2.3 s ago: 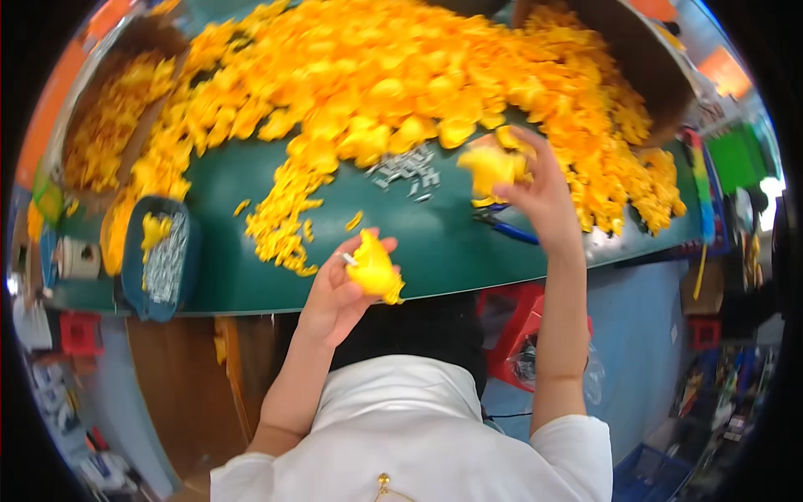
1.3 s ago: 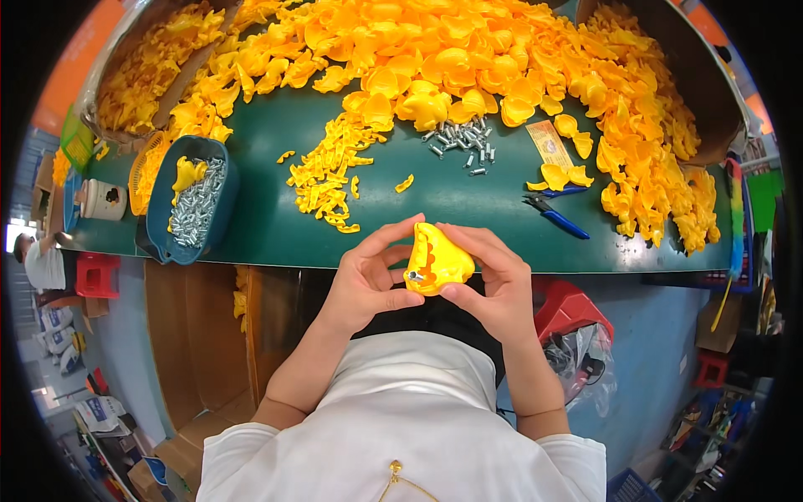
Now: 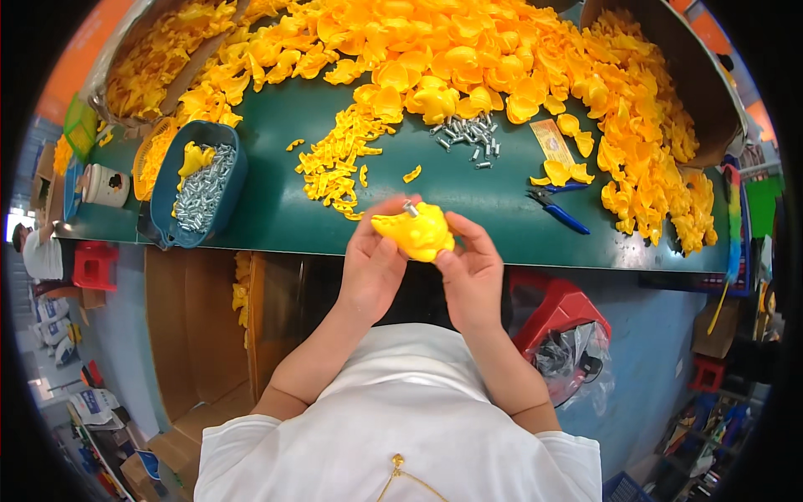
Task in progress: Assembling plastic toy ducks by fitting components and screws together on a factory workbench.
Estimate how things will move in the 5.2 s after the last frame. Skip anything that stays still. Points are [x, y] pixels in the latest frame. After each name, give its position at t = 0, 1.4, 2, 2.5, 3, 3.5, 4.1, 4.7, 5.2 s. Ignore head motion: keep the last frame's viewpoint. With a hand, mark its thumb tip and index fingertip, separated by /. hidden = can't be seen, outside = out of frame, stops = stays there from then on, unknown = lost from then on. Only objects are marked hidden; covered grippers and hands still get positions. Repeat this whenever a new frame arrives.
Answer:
small curved yellow plastic strip: [412, 173] [415, 187] [423, 190] [435, 200] [433, 217] [424, 220] hidden hidden hidden
yellow toothed toy shell half: [344, 72] [344, 72] [337, 68] [389, 217] [404, 218] [399, 219] [407, 221] [407, 218] [408, 227]
small silver metal pin: [483, 164] [483, 164] [483, 164] [483, 164] [483, 164] [483, 164] [483, 164] [481, 168] [438, 239]
left hand: [384, 233]/[396, 202] [257, 254]/[255, 252] [327, 84]/[325, 74] [385, 199]/[368, 195] [408, 225]/[403, 190] [401, 226]/[397, 192] [409, 225]/[408, 190] [394, 212]/[405, 193] [402, 218]/[408, 202]
right hand: [437, 258]/[445, 216] [426, 192]/[429, 187] [435, 197]/[437, 192] [441, 211]/[443, 207] [436, 228]/[439, 223] [427, 237]/[426, 224] [437, 239]/[437, 231] [483, 177]/[486, 166] [441, 251]/[444, 238]

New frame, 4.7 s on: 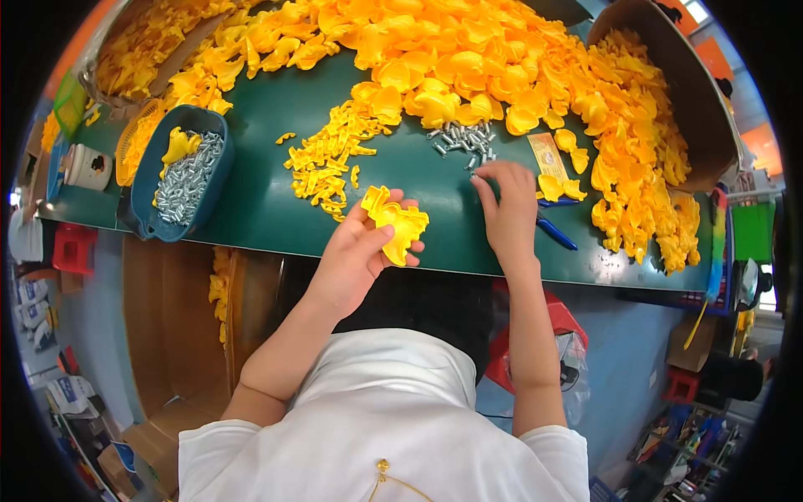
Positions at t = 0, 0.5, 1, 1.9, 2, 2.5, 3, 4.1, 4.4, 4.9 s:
yellow toothed toy shell half: [397, 225] [396, 234] [390, 235] [362, 213] [375, 223] [386, 227] [390, 212] [423, 244] [426, 221] [421, 245]
small silver metal pin: [474, 177] [428, 249] [417, 248] [400, 218] [403, 218] [413, 220] [424, 222] [418, 197] [405, 191] [403, 249]
rounded yellow plastic cup piece: hidden hidden hidden [393, 178] [389, 197] [399, 202] [403, 199] [432, 232] [433, 208] hidden
yellow toothed toy shell half: hidden hidden hidden hidden hidden hidden hidden hidden [490, 223] [469, 239]
left hand: [384, 218]/[396, 199] [393, 226]/[399, 209] [387, 228]/[396, 214] [340, 213]/[362, 185] [355, 219]/[375, 190] [373, 226]/[384, 196] [371, 211]/[389, 187] [396, 211]/[432, 208] [400, 223]/[429, 187] [413, 283]/[420, 204]
right hand: [476, 186]/[480, 175] [431, 261]/[435, 248] [419, 253]/[440, 239] [413, 157]/[407, 140] [411, 201]/[403, 185] [417, 208]/[417, 197] [425, 212]/[413, 189] [593, 118]/[591, 100] [495, 229]/[501, 199] [461, 264]/[466, 217]

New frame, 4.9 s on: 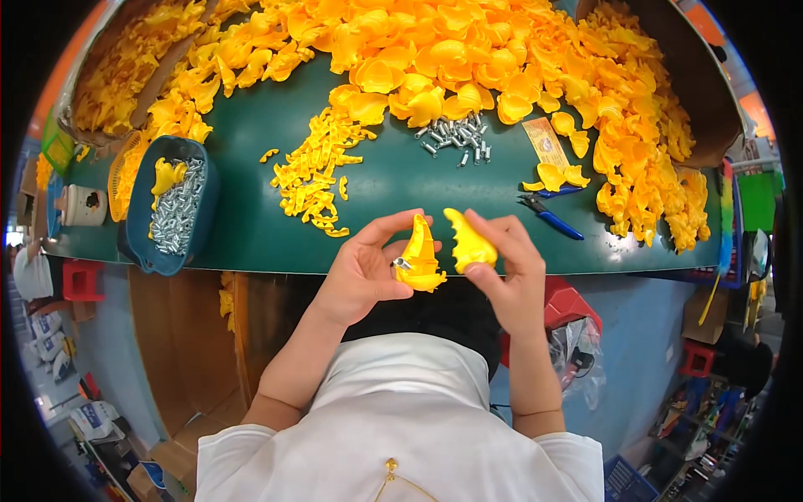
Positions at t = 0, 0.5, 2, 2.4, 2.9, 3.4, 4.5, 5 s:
yellow toothed toy shell half: [419, 257] [418, 256] [413, 211] [418, 196] [412, 191] [376, 245] hidden hidden
small silver metal pin: [400, 264] [410, 265] [373, 200] [361, 192] [413, 188] [401, 254] hidden hidden
yellow toothed toy shell half: [470, 243] [447, 255] [418, 228] [412, 213] [413, 209] [373, 254] hidden hidden
yellow toothed toy shell half: hidden hidden hidden hidden hidden hidden [279, 53] [389, 213]
left hand: [414, 296]/[416, 211] [423, 297]/[421, 213] [381, 214]/[404, 186] [369, 216]/[385, 176] [386, 214]/[391, 174] [352, 246]/[366, 228] [300, 70]/[291, 63] [401, 242]/[393, 219]
right hand: [463, 270]/[466, 221] [441, 276]/[446, 229] [417, 262]/[446, 200] [424, 251]/[443, 197] [436, 236]/[449, 189] [373, 274]/[380, 243] [427, 212]/[428, 202] [419, 239]/[413, 225]

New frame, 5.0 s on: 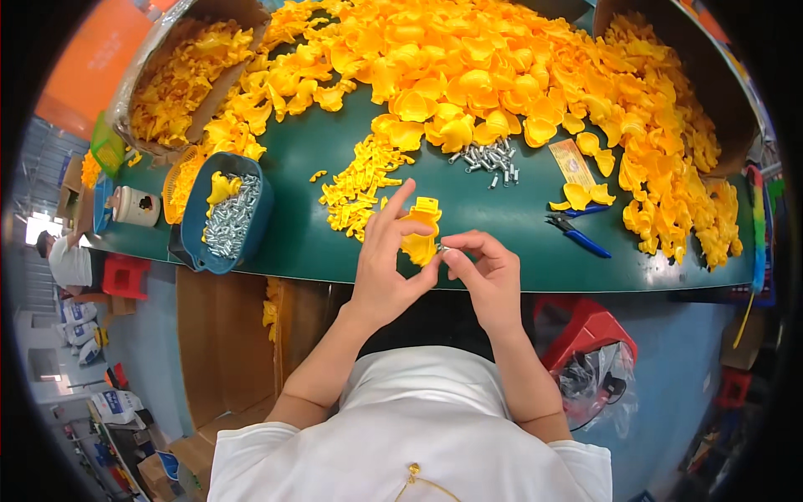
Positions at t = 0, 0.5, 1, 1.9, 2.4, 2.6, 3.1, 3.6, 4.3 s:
yellow toothed toy shell half: [420, 232] [424, 248] [436, 254] [425, 251] [417, 260] [391, 257] [373, 237] [383, 240] [399, 251]
small silver metal pin: [442, 248] [412, 296] [488, 250] [450, 267] [442, 277] [424, 252] [396, 219] [401, 212] [416, 218]
small curved yellow plastic strip: hidden hidden hidden hidden hidden hidden [427, 190] [445, 198] [423, 248]
left hand: [431, 259]/[423, 237] [423, 244]/[398, 218] [438, 253]/[435, 228] [421, 243]/[418, 234] [418, 258]/[413, 244] [384, 257]/[385, 228] [351, 241]/[364, 217] [392, 256]/[376, 224] [420, 270]/[392, 228]
right hand: [446, 256]/[442, 243] [431, 297]/[429, 291] [488, 261]/[489, 247] [450, 278]/[454, 271] [449, 280]/[452, 272] [435, 228]/[432, 222] [441, 189]/[437, 184] [450, 206]/[460, 207] [432, 255]/[432, 247]

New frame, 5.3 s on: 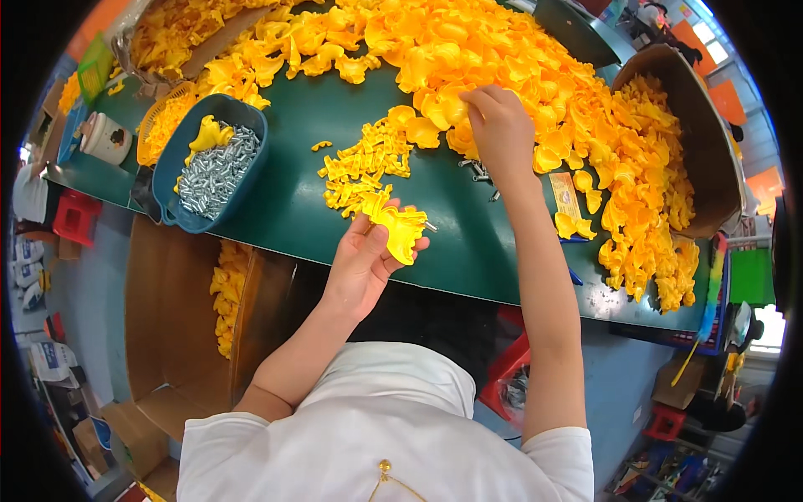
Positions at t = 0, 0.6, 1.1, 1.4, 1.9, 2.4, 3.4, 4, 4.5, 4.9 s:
yellow toothed toy shell half: [397, 228] [424, 248] [426, 254] [424, 250] [448, 315] [456, 291] [440, 278] [436, 280] [443, 293] [436, 291]
small silver metal pin: [430, 226] [456, 255] [454, 259] [454, 261] [456, 257] [458, 254] [431, 283] [439, 290] [427, 288] [447, 294]
rounded yellow plastic cup piece: [457, 105] [452, 226] [436, 237] [436, 238] [457, 309] [468, 284] hidden hidden hidden hidden
yellow toothed toy shell half: hidden hidden hidden hidden hidden [611, 219] [466, 283] [453, 285] [449, 303] [457, 296]
left hand: [381, 224]/[392, 203] [411, 240]/[424, 223] [419, 248]/[424, 229] [412, 240]/[424, 226] [422, 243]/[474, 301] [438, 262]/[475, 269] [440, 318]/[451, 236] [438, 310]/[448, 239] [441, 304]/[448, 278] [449, 315]/[454, 280]
right hand: [473, 113]/[465, 99] [468, 230]/[471, 213] [450, 247]/[455, 234] [460, 250]/[449, 230] [477, 307]/[466, 290] [615, 234]/[617, 218] [456, 308]/[469, 258] [438, 322]/[453, 266] [427, 321]/[454, 270] [436, 315]/[458, 267]

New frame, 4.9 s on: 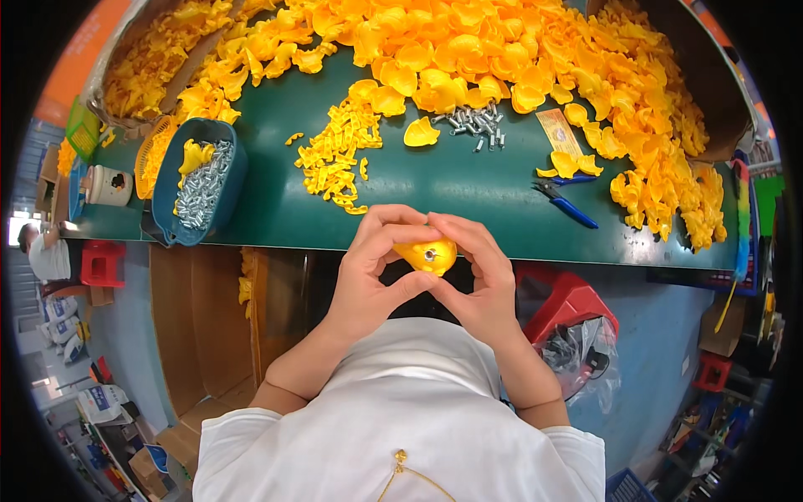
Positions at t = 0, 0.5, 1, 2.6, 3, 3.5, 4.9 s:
yellow toothed toy shell half: [418, 254] [441, 270] [427, 247] [383, 229] [250, 267] hidden hidden
small silver metal pin: [430, 255] [474, 282] [413, 246] [384, 194] [269, 252] hidden hidden
yellow toothed toy shell half: [442, 256] [457, 255] [435, 262] [397, 240] [257, 280] hidden hidden
yellow toothed toy shell half: [312, 56] [312, 56] [312, 56] [312, 56] [312, 56] [312, 56] [391, 220]
left hand: [436, 277]/[433, 238] [442, 289]/[436, 264] [413, 274]/[403, 233] [328, 251]/[370, 201] [238, 262]/[251, 249] [301, 127]/[301, 128] [391, 212]/[399, 213]
right hand: [426, 280]/[436, 224] [441, 289]/[455, 272] [435, 294]/[456, 232] [402, 273]/[422, 237] [429, 193]/[428, 179] [421, 130]/[420, 120] [415, 222]/[412, 211]

